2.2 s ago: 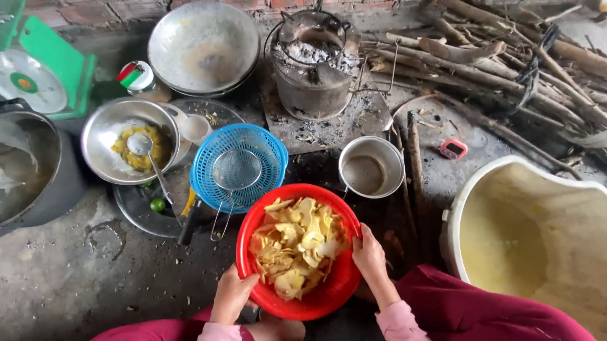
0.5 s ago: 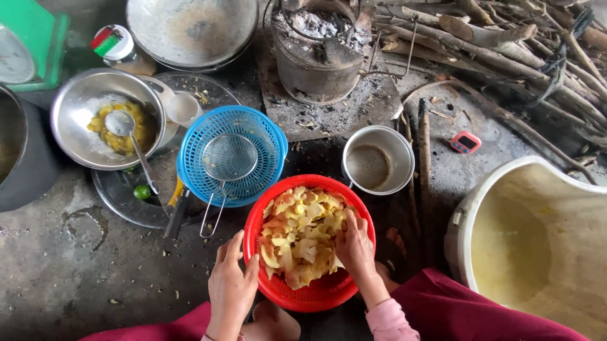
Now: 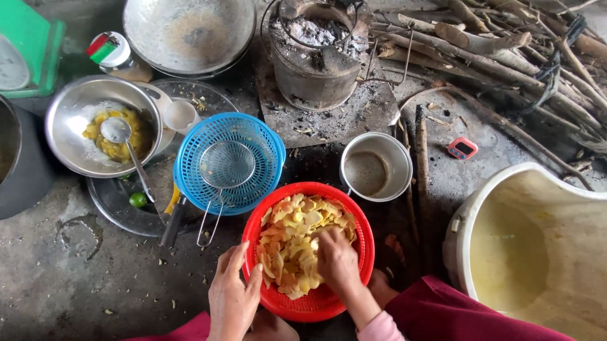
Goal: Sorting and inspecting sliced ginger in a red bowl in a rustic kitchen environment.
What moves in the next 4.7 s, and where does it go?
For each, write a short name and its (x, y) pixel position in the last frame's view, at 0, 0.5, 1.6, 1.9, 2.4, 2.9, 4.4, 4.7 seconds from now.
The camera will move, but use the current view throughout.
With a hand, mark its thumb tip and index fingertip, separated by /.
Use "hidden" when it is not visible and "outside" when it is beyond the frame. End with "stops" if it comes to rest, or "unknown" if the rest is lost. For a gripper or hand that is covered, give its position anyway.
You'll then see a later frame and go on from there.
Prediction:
left hand: (259, 270)/(246, 245) (266, 269)/(254, 243) (266, 264)/(263, 254) (268, 266)/(265, 254) (278, 268)/(275, 262) (279, 267)/(278, 254) (280, 273)/(281, 261) (280, 282)/(279, 275)
right hand: (323, 243)/(313, 236) (311, 241)/(313, 248) (325, 230)/(319, 227) (316, 245)/(309, 238) (289, 262)/(287, 244) (285, 271)/(285, 248) (295, 274)/(290, 265) (292, 280)/(286, 271)

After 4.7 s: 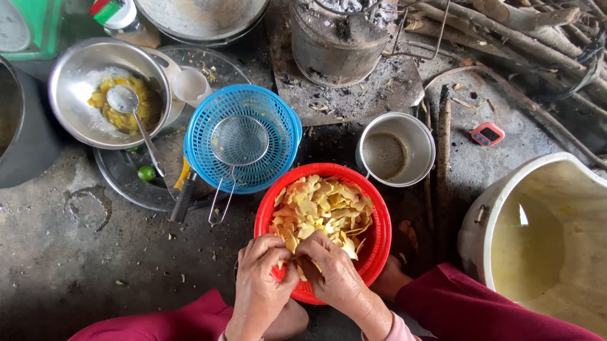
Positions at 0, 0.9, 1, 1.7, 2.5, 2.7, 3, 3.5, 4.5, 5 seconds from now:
left hand: (291, 266)/(290, 259) (285, 253)/(289, 246) (289, 252)/(293, 246) (325, 277)/(325, 261) (304, 287)/(288, 278) (298, 282)/(279, 278) (291, 282)/(270, 287) (189, 242)/(205, 241) (300, 240)/(296, 232) (309, 247)/(303, 237)
right hand: (304, 265)/(298, 256) (313, 247)/(309, 235) (302, 256)/(301, 245) (302, 258)/(296, 253) (352, 212)/(347, 201) (349, 213)/(345, 203) (356, 206)/(354, 196) (344, 220)/(339, 209) (323, 247)/(317, 243) (316, 256)/(316, 255)

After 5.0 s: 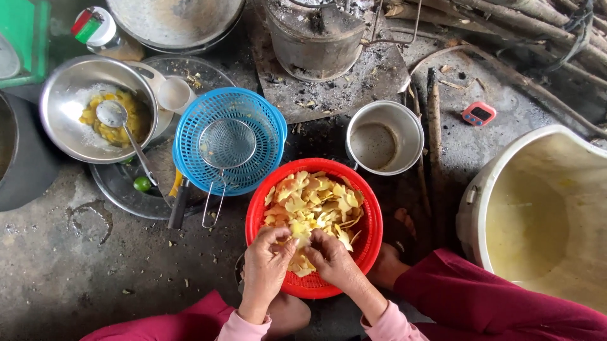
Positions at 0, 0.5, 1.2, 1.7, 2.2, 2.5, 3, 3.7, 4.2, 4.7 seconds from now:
left hand: (297, 243)/(292, 234) (280, 237)/(271, 220) (278, 233)/(270, 216) (284, 234)/(277, 218) (288, 239)/(283, 224) (288, 240)/(285, 226) (263, 244)/(250, 225) (256, 251)/(247, 233) (260, 249)/(250, 230) (253, 247)/(244, 228)
right hand: (307, 252)/(307, 250) (334, 209)/(329, 198) (328, 185)/(320, 176) (326, 218)/(321, 213) (323, 226)/(316, 217) (325, 231)/(320, 223) (373, 221)/(384, 198) (374, 223)/(382, 204) (376, 215)/(383, 197) (377, 217)/(381, 200)

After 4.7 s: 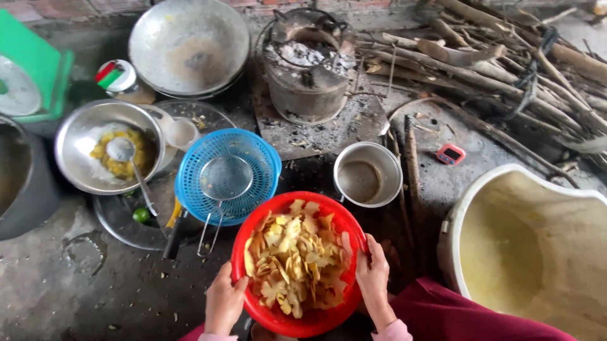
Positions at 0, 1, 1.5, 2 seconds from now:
right hand: (362, 252)/(366, 236) (367, 246)/(366, 234) (317, 258)/(300, 236) (313, 235)/(309, 222)

